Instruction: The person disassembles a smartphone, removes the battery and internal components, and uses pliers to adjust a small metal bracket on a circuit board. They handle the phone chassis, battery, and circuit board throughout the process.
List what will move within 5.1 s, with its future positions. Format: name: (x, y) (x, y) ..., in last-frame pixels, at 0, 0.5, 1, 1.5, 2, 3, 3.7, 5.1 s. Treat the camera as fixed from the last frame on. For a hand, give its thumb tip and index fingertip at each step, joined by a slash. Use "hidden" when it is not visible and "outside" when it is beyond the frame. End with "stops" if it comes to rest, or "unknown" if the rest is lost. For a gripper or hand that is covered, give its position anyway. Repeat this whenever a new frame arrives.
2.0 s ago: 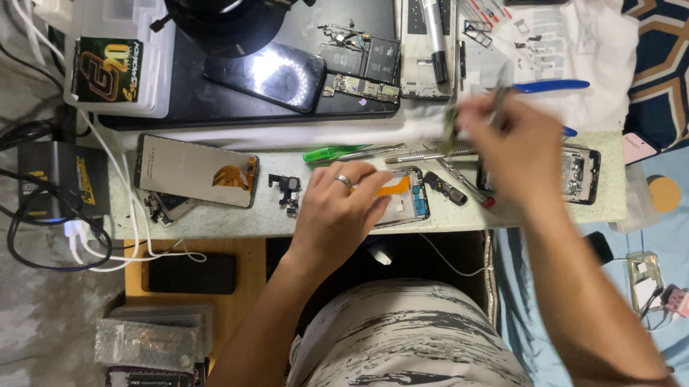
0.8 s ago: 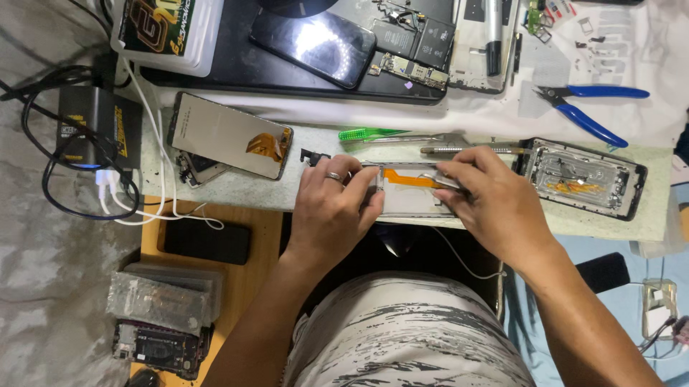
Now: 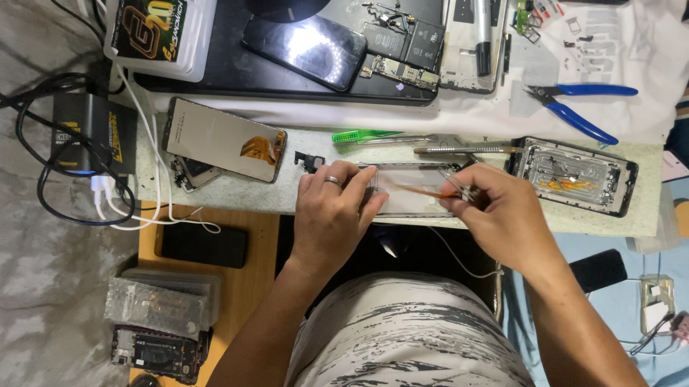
phone chassis with blue sub-board: (409, 191) (411, 198) (414, 195) (414, 195) (414, 195) (411, 199) (409, 187) (415, 174)
orange flex cable: (418, 190) (490, 96) hidden hidden hidden hidden hidden hidden
metal tweezers: (465, 191) (557, 105) (593, 33) (475, 181) (477, 191) (501, 189) (469, 219) hidden
left hand: (382, 196)/(372, 171) (394, 185)/(380, 162) (387, 174)/(376, 155) (367, 229)/(377, 219) (355, 256)/(359, 227) (378, 235)/(377, 181) (381, 221)/(367, 145) (376, 186)/(357, 124)
right hand: (448, 202)/(447, 191) (526, 123)/(537, 113) (551, 60)/(568, 37) (472, 191)/(472, 170) (472, 201)/(472, 182) (489, 201)/(495, 180) (444, 222)/(456, 210) (441, 221)/(473, 180)

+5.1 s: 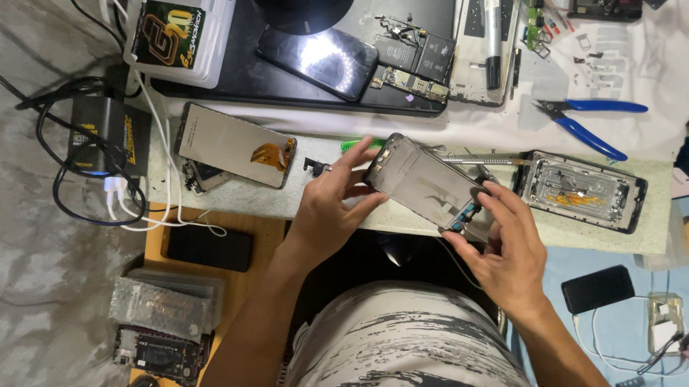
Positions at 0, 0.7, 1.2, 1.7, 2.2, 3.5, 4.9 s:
phone chassis with blue sub-board: (424, 186) (416, 186) (396, 208) (396, 206) (402, 201) (408, 196) (405, 192)
metal tweezers: hidden hidden (501, 190) (485, 155) (520, 167) stops
silver craft knife: (479, 160) (479, 160) (479, 160) (470, 168) (477, 165) (525, 228) (518, 254)
left hand: (386, 196)/(369, 135) (380, 182)/(377, 148) (411, 179)/(413, 163) (445, 193)/(449, 182) (441, 242)/(445, 197) (448, 231)/(444, 192) (448, 228)/(444, 189)
right hand: (449, 234)/(482, 193) (439, 247)/(466, 206) (498, 208)/(502, 188) (486, 162)/(488, 150) (488, 172)/(491, 162) (483, 204)/(488, 195) (483, 224)/(487, 218)

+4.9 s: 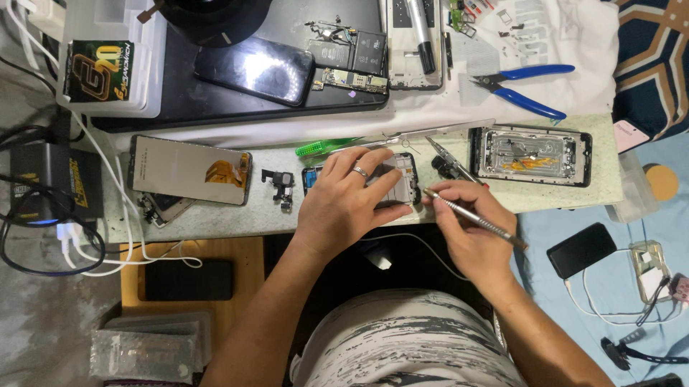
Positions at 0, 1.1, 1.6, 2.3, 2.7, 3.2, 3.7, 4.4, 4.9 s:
silver craft knife: (475, 219) (438, 235) (479, 209) (479, 197) (483, 192) (485, 188) (434, 157) (390, 142) (388, 146)
left hand: (408, 208)/(396, 172) (405, 211)/(398, 173) (409, 212)/(400, 173) (412, 192)/(412, 186) (415, 191)/(412, 186) (414, 191)/(408, 187) (398, 164)/(392, 160) (385, 155)/(381, 137) (398, 164)/(396, 148)
right hand: (441, 199)/(443, 193) (424, 209)/(426, 197) (441, 197)/(442, 191) (444, 190)/(443, 186) (443, 185)/(443, 186) (448, 181)/(446, 183) (436, 175)/(442, 160) (406, 157)/(401, 143) (415, 162)/(419, 152)

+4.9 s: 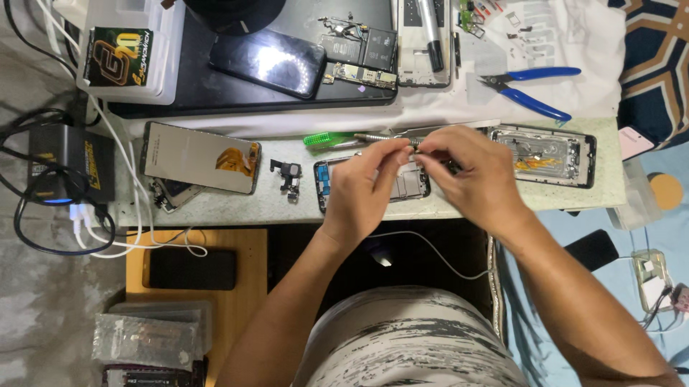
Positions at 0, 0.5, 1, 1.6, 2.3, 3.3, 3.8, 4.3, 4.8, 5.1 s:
silver phone frame with black patch: (423, 39) (423, 39) (423, 39) (423, 39) (423, 39) (423, 39) (423, 39) (426, 23) (439, 23) (446, 18)
black battery with attached logic board: (361, 55) (361, 55) (361, 55) (358, 47) (358, 35) stops
left hand: (406, 156)/(404, 141) (422, 173)/(418, 156) (424, 172)/(419, 153) (424, 173)/(420, 155) (426, 177)/(423, 157) (429, 178)/(425, 159) stops

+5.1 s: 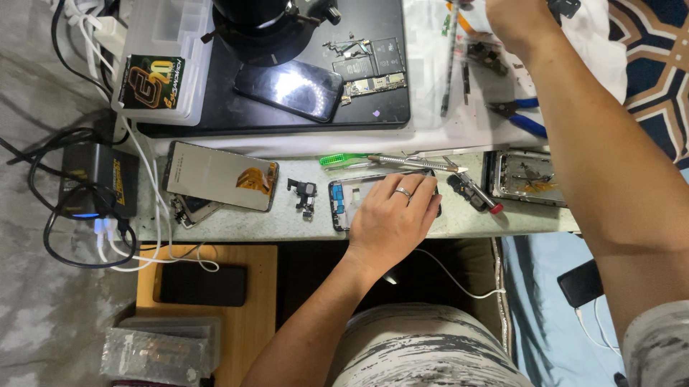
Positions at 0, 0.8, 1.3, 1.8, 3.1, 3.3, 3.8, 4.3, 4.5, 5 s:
phone chassis with blue sub-board: (384, 200) (383, 199) (391, 212) stops
silver phone frame with black patch: (450, 56) (452, 52) (445, 138) (425, 179) (439, 169) (443, 169) (458, 185) (454, 190) (454, 191) (451, 194)
left hand: (436, 199)/(434, 182) (437, 200)/(434, 186) (396, 162)/(387, 141) (402, 192)/(403, 169) (438, 172)/(438, 154) (440, 175)/(441, 155) (440, 191)/(431, 160) (436, 195)/(433, 160) (435, 188)/(433, 161) (427, 174)/(432, 168)
right hand: outside/(479, 14) outside/(508, 9) (480, 73)/(477, 59) (453, 185)/(468, 145) (457, 180)/(428, 178) (459, 187)/(432, 179) (489, 192)/(456, 184) (467, 208)/(453, 193) (472, 204)/(452, 191) (472, 208)/(448, 189)

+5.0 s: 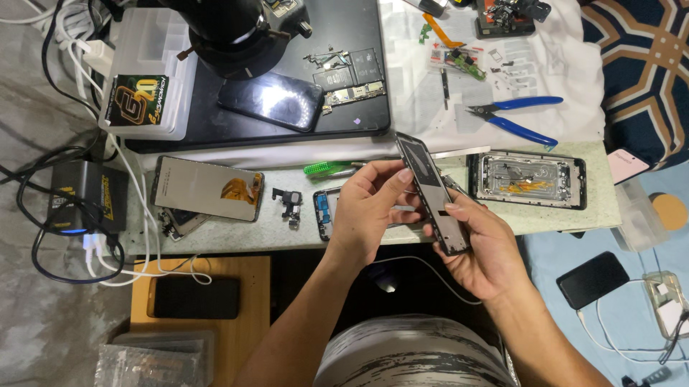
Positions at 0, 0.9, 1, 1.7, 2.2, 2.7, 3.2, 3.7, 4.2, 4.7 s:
phone chassis with blue sub-board: (364, 211) (364, 211) (364, 211) (364, 211) (364, 211) (370, 215) (368, 181) (372, 181) (382, 224) (381, 224)
silver phone frame with black patch: (433, 193) (429, 193) (428, 196) (429, 204) (435, 69) (453, 101) (490, 167) (479, 170) (480, 171) (428, 62)
left hand: (404, 173)/(410, 168) (405, 172)/(413, 168) (404, 169)/(412, 165) (405, 177)/(404, 151) (367, 209)/(362, 186) (346, 249)/(345, 230) (327, 191)/(328, 162) (328, 195)/(321, 154) (340, 259)/(347, 224) (359, 265)/(349, 230)
right hand: (453, 206)/(431, 189) (447, 211)/(421, 200) (445, 208)/(423, 196) (447, 217)/(431, 194) (448, 85)/(443, 65) (475, 121)/(472, 95) (508, 187)/(505, 163) (499, 191)/(497, 166) (500, 190)/(498, 166) (441, 76)/(437, 56)

